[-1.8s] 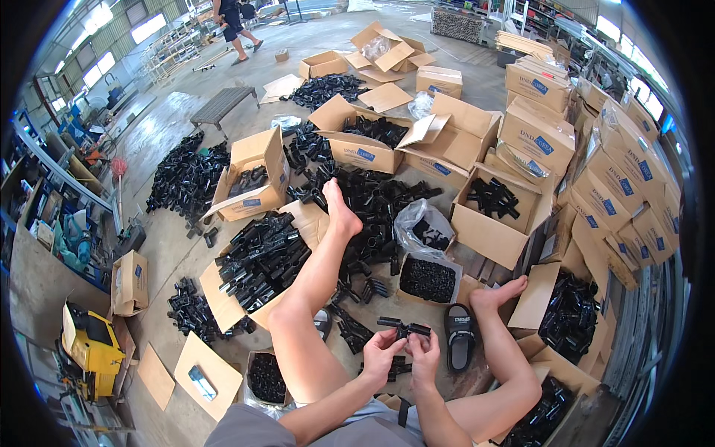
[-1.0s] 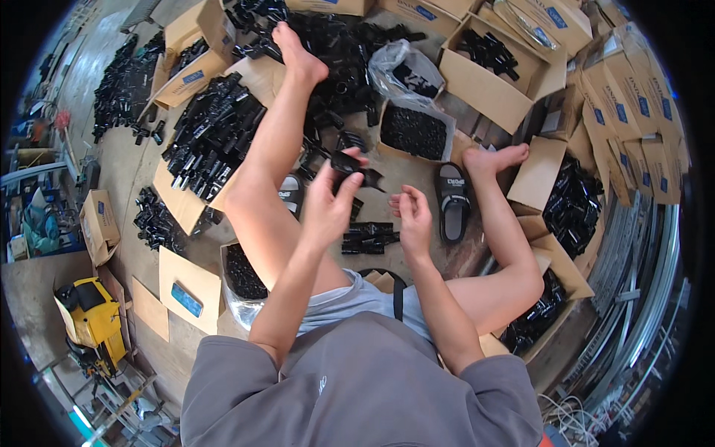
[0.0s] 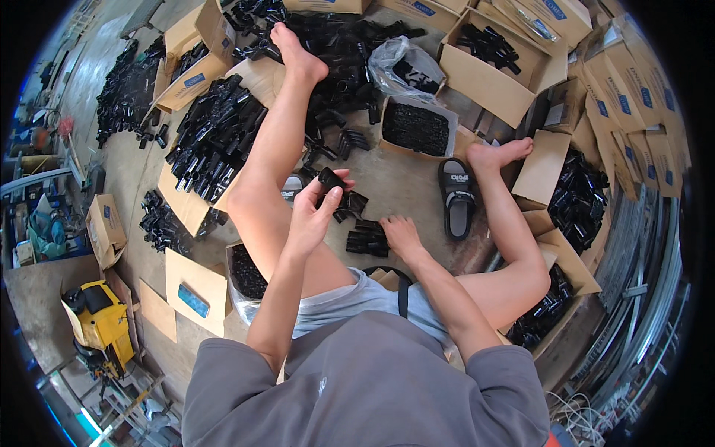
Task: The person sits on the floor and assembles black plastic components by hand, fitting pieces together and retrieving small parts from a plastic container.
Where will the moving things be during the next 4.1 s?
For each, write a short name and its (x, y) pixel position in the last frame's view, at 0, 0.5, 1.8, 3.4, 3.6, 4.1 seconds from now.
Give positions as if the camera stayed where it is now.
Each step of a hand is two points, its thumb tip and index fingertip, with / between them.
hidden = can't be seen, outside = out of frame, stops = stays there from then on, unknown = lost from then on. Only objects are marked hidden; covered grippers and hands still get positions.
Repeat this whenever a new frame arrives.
black plastic pipe joint assembly: (341, 191) (348, 194) (387, 198) (372, 188) (375, 194) (382, 200)
left hand: (341, 189)/(346, 174) (350, 193)/(354, 178) (389, 211)/(387, 185) (370, 193)/(368, 171) (372, 200)/(370, 175) (382, 209)/(380, 184)
right hand: (391, 232)/(385, 223) (388, 234)/(385, 224) (406, 208)/(398, 200) (393, 183)/(397, 177) (398, 196)/(404, 191) (400, 206)/(400, 200)

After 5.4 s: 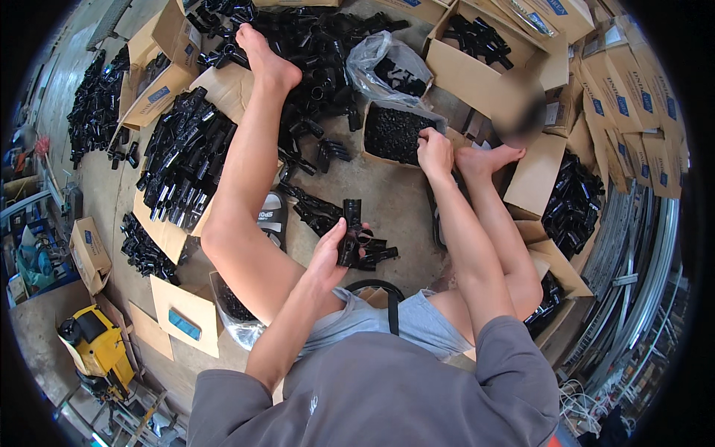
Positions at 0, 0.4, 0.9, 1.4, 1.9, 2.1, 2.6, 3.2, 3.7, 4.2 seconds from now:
black plastic pipe joint assembly: (351, 232) (346, 229) (361, 213) (369, 220) (367, 219) (368, 220) (372, 221) (376, 220) (378, 221) (375, 230)
left hand: (340, 218)/(358, 219) (335, 215)/(352, 214) (353, 218)/(354, 196) (363, 229)/(360, 206) (361, 228)/(356, 204) (362, 230)/(357, 204) (363, 230)/(359, 204) (368, 231)/(365, 203) (369, 231)/(366, 204) (372, 250)/(372, 226)
right hand: (421, 138)/(422, 134) (416, 137)/(418, 134) (380, 218)/(378, 214) (381, 229)/(383, 226) (376, 231)/(378, 220) (377, 229)/(377, 222) (384, 231)/(384, 226) (386, 231)/(392, 221) (386, 232)/(391, 221) (391, 242)/(384, 230)

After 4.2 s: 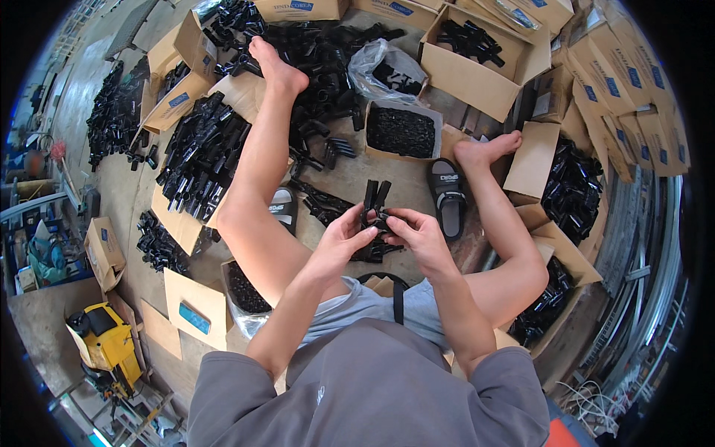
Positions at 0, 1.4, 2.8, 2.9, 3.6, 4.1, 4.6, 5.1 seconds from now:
black plastic pipe joint assembly: (375, 208) (342, 207) (362, 219) (362, 219) (368, 215) (361, 198) (340, 190) (347, 183)
left hand: (372, 225)/(373, 206) (326, 224)/(324, 203) (346, 232)/(352, 196) (348, 232)/(354, 195) (350, 225)/(354, 207) (355, 218)/(342, 201) (327, 203)/(347, 201) (337, 200)/(348, 200)
right hand: (390, 218)/(385, 210) (387, 147)/(390, 142) (367, 219)/(367, 213) (364, 221)/(364, 215) (366, 226)/(369, 222) (415, 162)/(415, 161) (414, 147)/(410, 144) (414, 147)/(414, 142)

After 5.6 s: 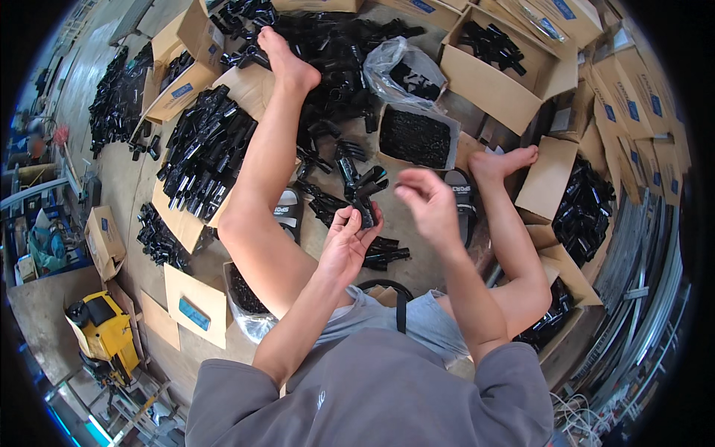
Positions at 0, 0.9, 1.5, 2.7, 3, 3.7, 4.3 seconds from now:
black plastic pipe joint assembly: (361, 191) (378, 202) (378, 202) (382, 204) (386, 204) (389, 203) (390, 201)
left hand: (354, 212)/(359, 210) (376, 229)/(365, 221) (375, 229)/(364, 221) (379, 231)/(367, 224) stops
right hand: (403, 187)/(400, 179) (392, 222)/(394, 211) (391, 223)/(391, 213) (392, 225)/(396, 215) (396, 223)/(397, 216) stops

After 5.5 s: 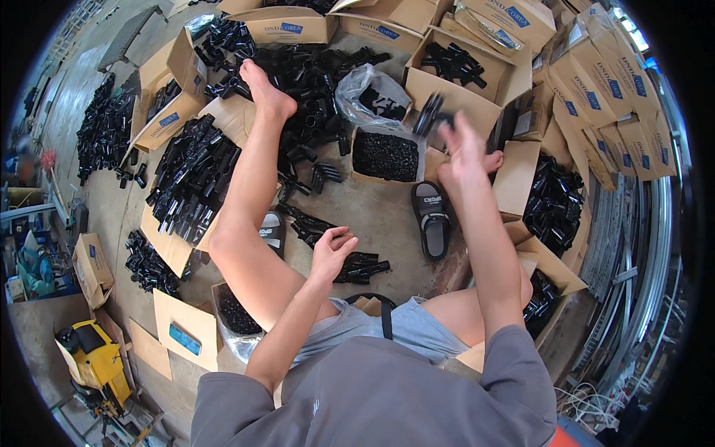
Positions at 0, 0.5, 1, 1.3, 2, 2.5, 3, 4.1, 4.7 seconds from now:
black plastic T-joint piece: (325, 174) (325, 174) (325, 174) (325, 174) (321, 174) (358, 227) (366, 239) (362, 232) (350, 217)
black plastic clamp half: hidden hidden (369, 264) (360, 261) (321, 221) (346, 240) (350, 235) (338, 230) (329, 222)
left hand: (354, 239)/(348, 231) (351, 266)/(351, 259) (353, 259)/(354, 253) (349, 265)/(348, 256) (319, 235)/(310, 228) (350, 221)/(358, 234) (355, 233)/(357, 238) (352, 242)/(357, 233) (346, 235)/(349, 226)
right hand: (462, 116)/(455, 118) (418, 203)/(413, 203) (381, 230)/(380, 231) (345, 215)/(347, 212) (339, 189)/(342, 180) (369, 237)/(366, 227) (378, 230)/(375, 224) (372, 226)/(371, 223) (365, 215)/(364, 212)

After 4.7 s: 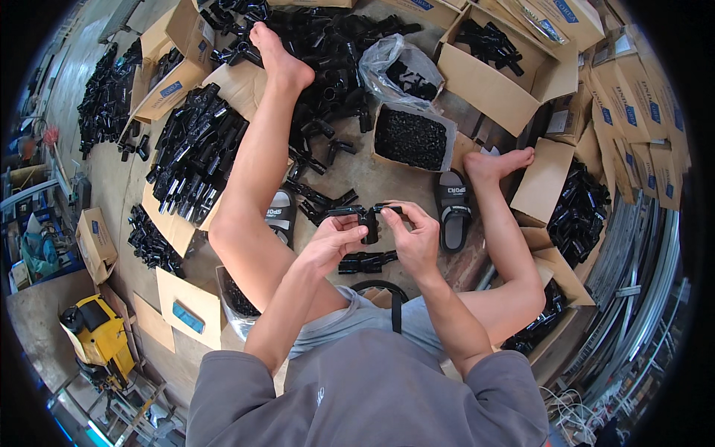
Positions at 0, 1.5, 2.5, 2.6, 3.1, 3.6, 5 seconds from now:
black plastic T-joint piece: (373, 220) (349, 203) (383, 215) (389, 217) (392, 219) (394, 223) (350, 187)
black plastic clamp half: (345, 212) (326, 208) (348, 222) (353, 223) (353, 228) (357, 226) (343, 195)
left hand: (364, 229)/(367, 217) (351, 210)/(348, 205) (370, 233)/(371, 222) (378, 236)/(376, 226) (387, 245)/(382, 232) (391, 249)/(385, 234) (340, 198)/(348, 195)
right hand: (387, 211)/(387, 207) (397, 147)/(399, 145) (399, 224)/(402, 214) (398, 226)/(399, 217) (396, 230)/(395, 220) (398, 233)/(393, 224) (422, 151)/(422, 147)

